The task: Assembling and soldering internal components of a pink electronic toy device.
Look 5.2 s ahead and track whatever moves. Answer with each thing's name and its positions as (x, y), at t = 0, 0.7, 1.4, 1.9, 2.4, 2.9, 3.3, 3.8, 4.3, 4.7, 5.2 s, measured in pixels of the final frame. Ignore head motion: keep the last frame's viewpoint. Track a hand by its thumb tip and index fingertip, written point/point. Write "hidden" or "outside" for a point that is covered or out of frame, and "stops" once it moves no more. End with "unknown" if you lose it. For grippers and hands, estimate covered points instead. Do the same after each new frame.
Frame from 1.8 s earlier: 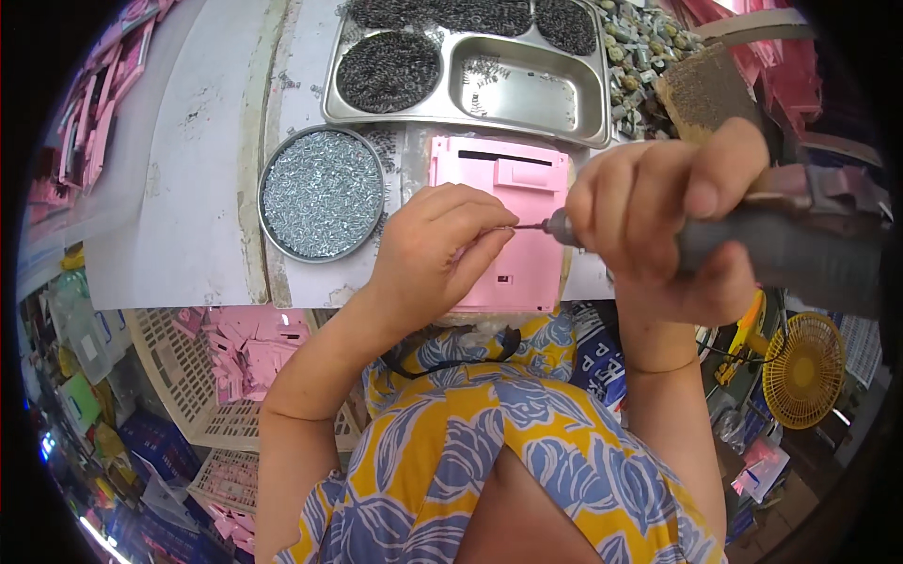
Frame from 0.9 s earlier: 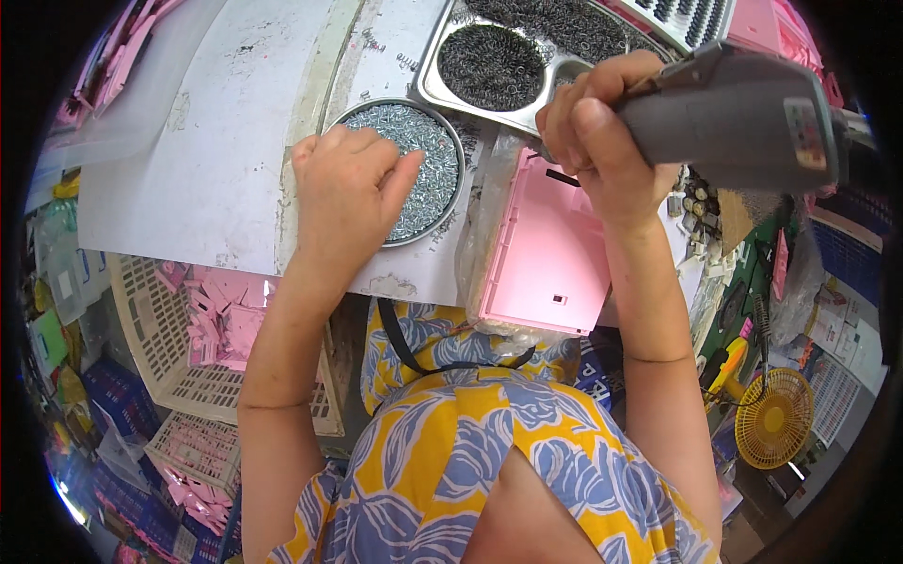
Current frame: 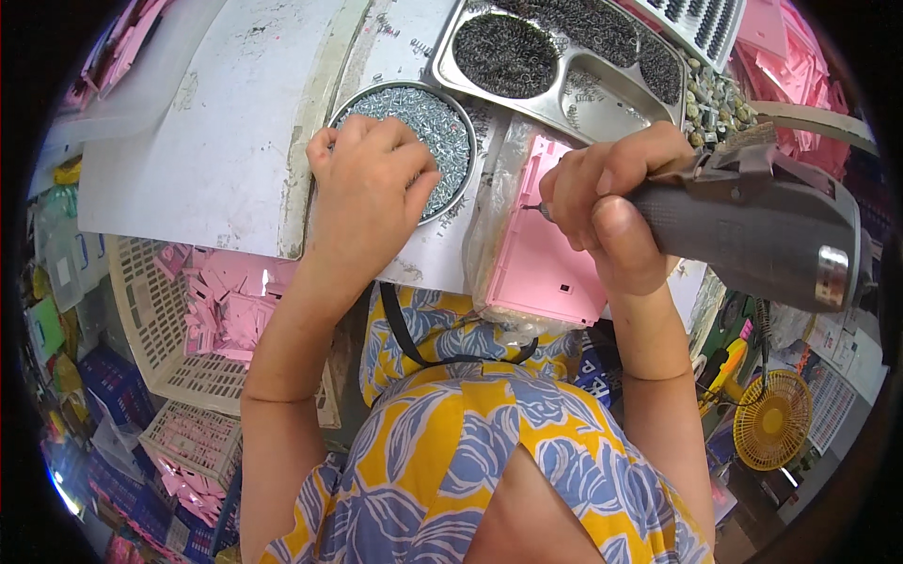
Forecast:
gray electric screwdriver: (720, 226) (766, 279) (737, 346) (654, 374) (781, 358) (797, 274) (795, 178) (673, 109) stops
closed pink toy panel: (553, 237) (553, 237) (553, 237) (553, 237) (489, 273) hidden hidden hidden hidden hidden hidden
open pink toy housing with circuit board: hidden hidden hidden hidden hidden hidden (126, 49) (456, 47) (556, 264) (557, 249) (562, 239)
left hand: (432, 177)/(424, 170) (468, 196)/(448, 190) (502, 312)/(512, 290) (531, 178)/(549, 148) (458, 258)/(442, 210) (223, 253)/(204, 239) (151, 48)/(140, 50) outside (536, 196)/(550, 166) (552, 185)/(561, 155) (514, 212)/(530, 157)
right hand: (591, 205)/(612, 176) (780, 317)/(767, 250) (682, 426)/(677, 333) (487, 356)/(519, 342) (815, 459)/(827, 420) (811, 354)/(801, 279) (784, 299)/(824, 212) (652, 165)/(543, 109) (603, 261)/(610, 278) (603, 249)/(614, 267) (603, 232)/(622, 235)

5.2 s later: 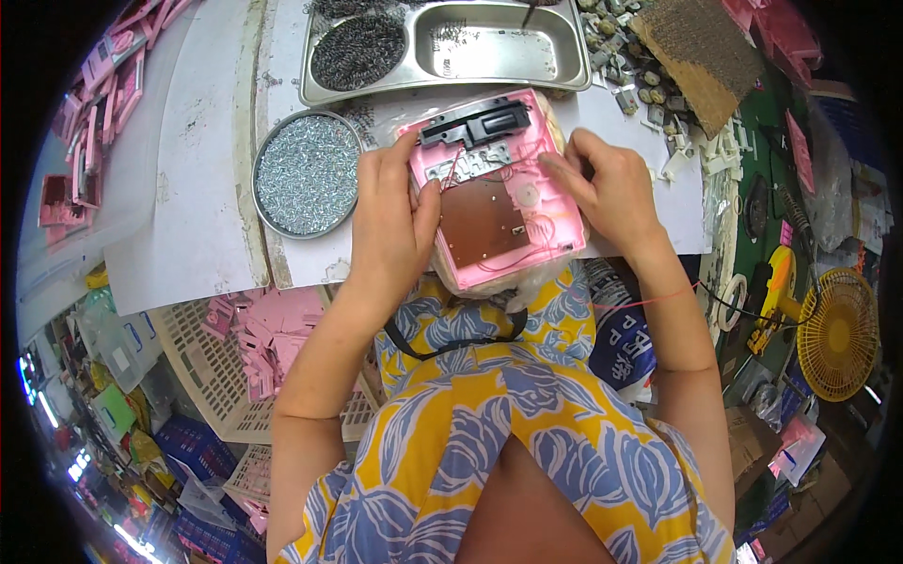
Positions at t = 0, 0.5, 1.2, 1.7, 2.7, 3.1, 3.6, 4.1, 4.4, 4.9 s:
small round black speaker: hidden hidden hidden hidden hidden hidden outside (559, 48) (537, 243) (518, 236)
left hand: (427, 182)/(413, 126) (416, 162)/(406, 112) (502, 317)/(526, 294) (495, 311)/(519, 293) (458, 331)/(460, 318) (443, 283)/(447, 265) (447, 293)/(446, 275) (444, 290)/(443, 273) (435, 287)/(442, 266) (433, 284)/(442, 262)
right hand: (542, 167)/(573, 164) (570, 265)/(572, 174) (559, 287)/(561, 265) (568, 256)/(569, 214) (464, 282)/(464, 266) (653, 71)/(654, 62) outside unknown

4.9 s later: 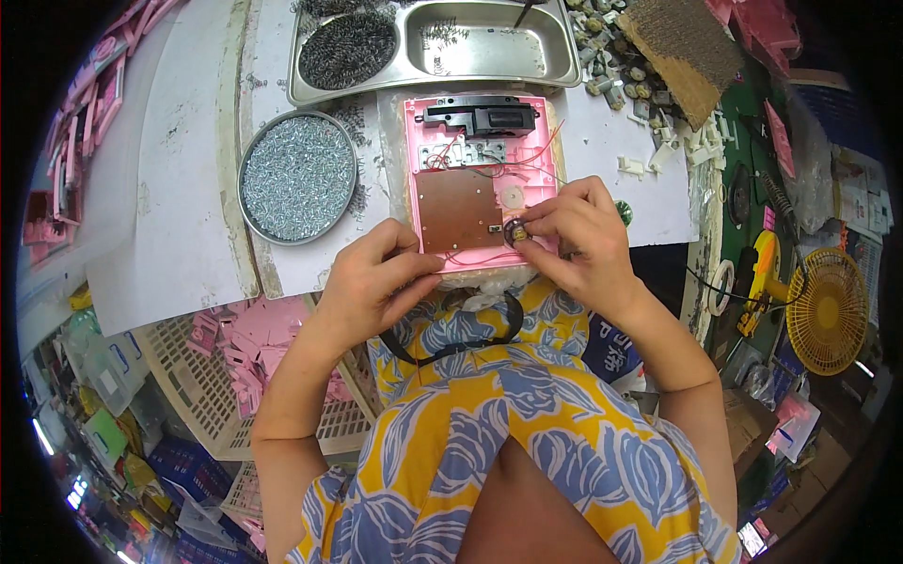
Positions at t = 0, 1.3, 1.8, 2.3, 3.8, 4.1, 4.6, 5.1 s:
white plastic latch: hidden (671, 162) (539, 87) (528, 78) (542, 244) (546, 265) (577, 222) (546, 203)
left hand: (428, 286)/(438, 262) (425, 68)/(438, 62) (513, 76)/(513, 54) (497, 48)/(485, 44) (482, 220)/(506, 237) (512, 241)/(521, 258) (493, 242)/(504, 213) (483, 261)/(502, 221)
right hand: (528, 246)/(538, 236) (680, 165)/(676, 140) (528, 62)/(531, 79) (517, 43)/(503, 64) (565, 266)/(560, 228) (569, 288)/(561, 256) (594, 238)/(588, 214) (573, 216)/(567, 190)

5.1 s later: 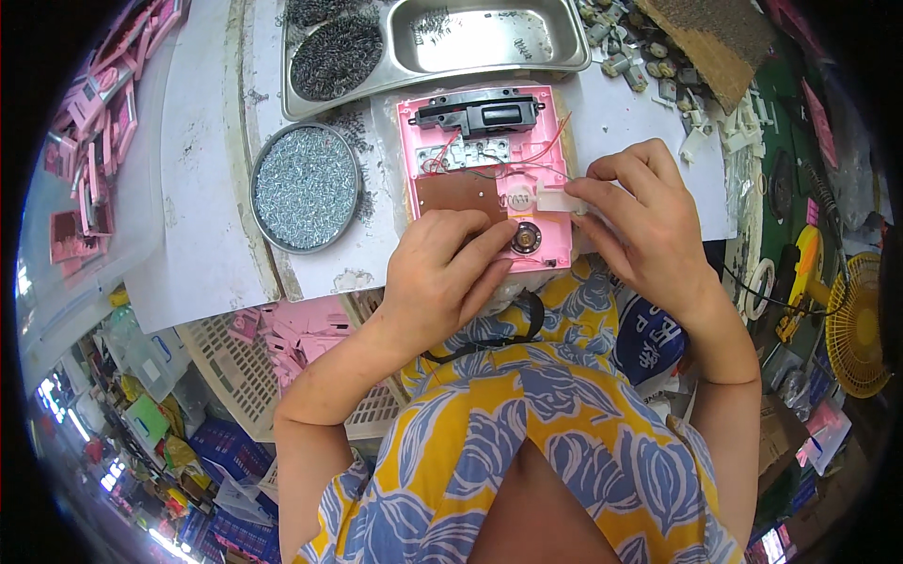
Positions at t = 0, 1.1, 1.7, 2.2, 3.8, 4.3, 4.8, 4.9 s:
white plastic latch: (559, 200) (533, 197) stops
small metal solenoid with white plunger: hidden hidden (653, 97) (618, 177) (642, 205) (598, 244) (580, 260) (577, 251)
left hand: (495, 263)/(510, 223) (513, 271)/(494, 181) (503, 266)/(510, 213) (592, 190)/(596, 161) (562, 202)/(571, 184) (556, 269)/(549, 209) (551, 267)/(543, 213) (537, 264)/(541, 223)
right hand: (589, 215)/(578, 187) (558, 214)/(551, 185) (647, 102)/(657, 90) (612, 203)/(619, 160) (650, 226)/(647, 191) (598, 273)/(593, 205) (572, 280)/(584, 224) (570, 279)/(589, 203)

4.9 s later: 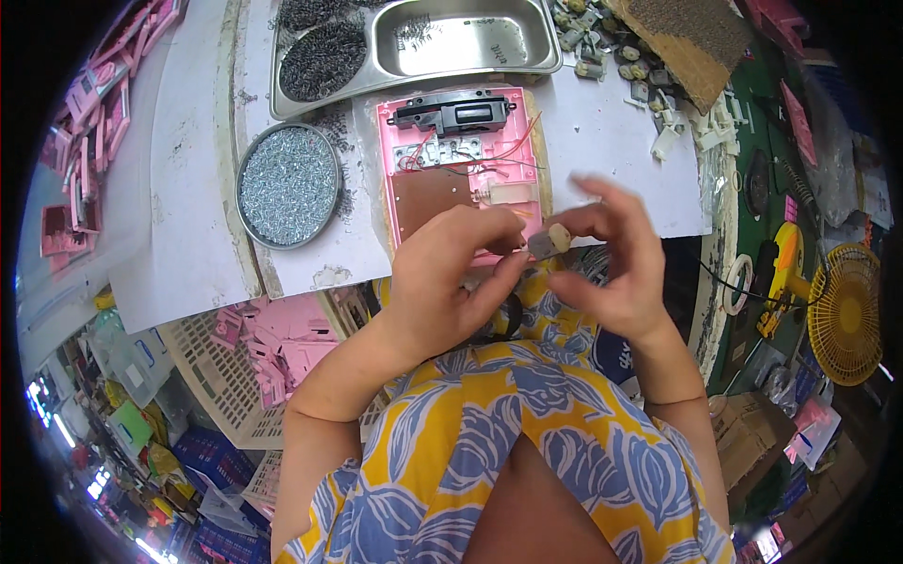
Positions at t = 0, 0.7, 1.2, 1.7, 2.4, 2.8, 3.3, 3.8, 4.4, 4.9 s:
small metal solenoid with white plunger: (547, 243) (542, 258) (585, 226) (629, 199) (619, 205) (643, 202) (644, 191) (707, 189) (708, 183) (721, 187)
left hand: (509, 257)/(510, 215) (495, 260)/(498, 245) (439, 239)/(448, 219) (443, 197)/(443, 184) outside (303, 293)/(313, 269) (360, 253)/(359, 240) (382, 66)/(381, 59) (464, 52)/(460, 47) (473, 33)/(465, 24)
right hand: (542, 270)/(558, 196) (536, 279)/(540, 240) (573, 250)/(570, 202) (648, 199)/(614, 173) (637, 204)/(604, 181) (651, 207)/(628, 175) (626, 203)/(630, 161) (690, 199)/(705, 167) (695, 193)/(705, 163) (707, 198)/(723, 167)

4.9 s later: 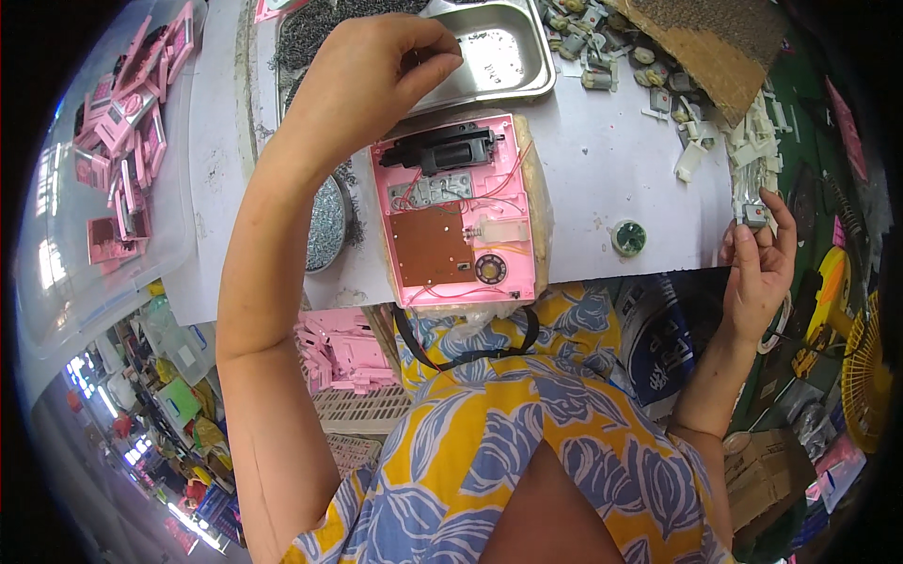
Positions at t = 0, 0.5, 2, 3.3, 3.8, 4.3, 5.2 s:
small metal solenoid with white plunger: (755, 214) (739, 221) hidden (639, 233) (669, 237) (540, 289) (507, 304)
left hand: (451, 61)/(446, 50) (574, 33)/(576, 21) (686, 29)/(693, 24) (457, 287)/(466, 275) (507, 316)/(506, 282) (517, 314)/(506, 264) (490, 311)/(481, 300)
right hand: (738, 227)/(759, 189) (722, 234)/(741, 196) unknown

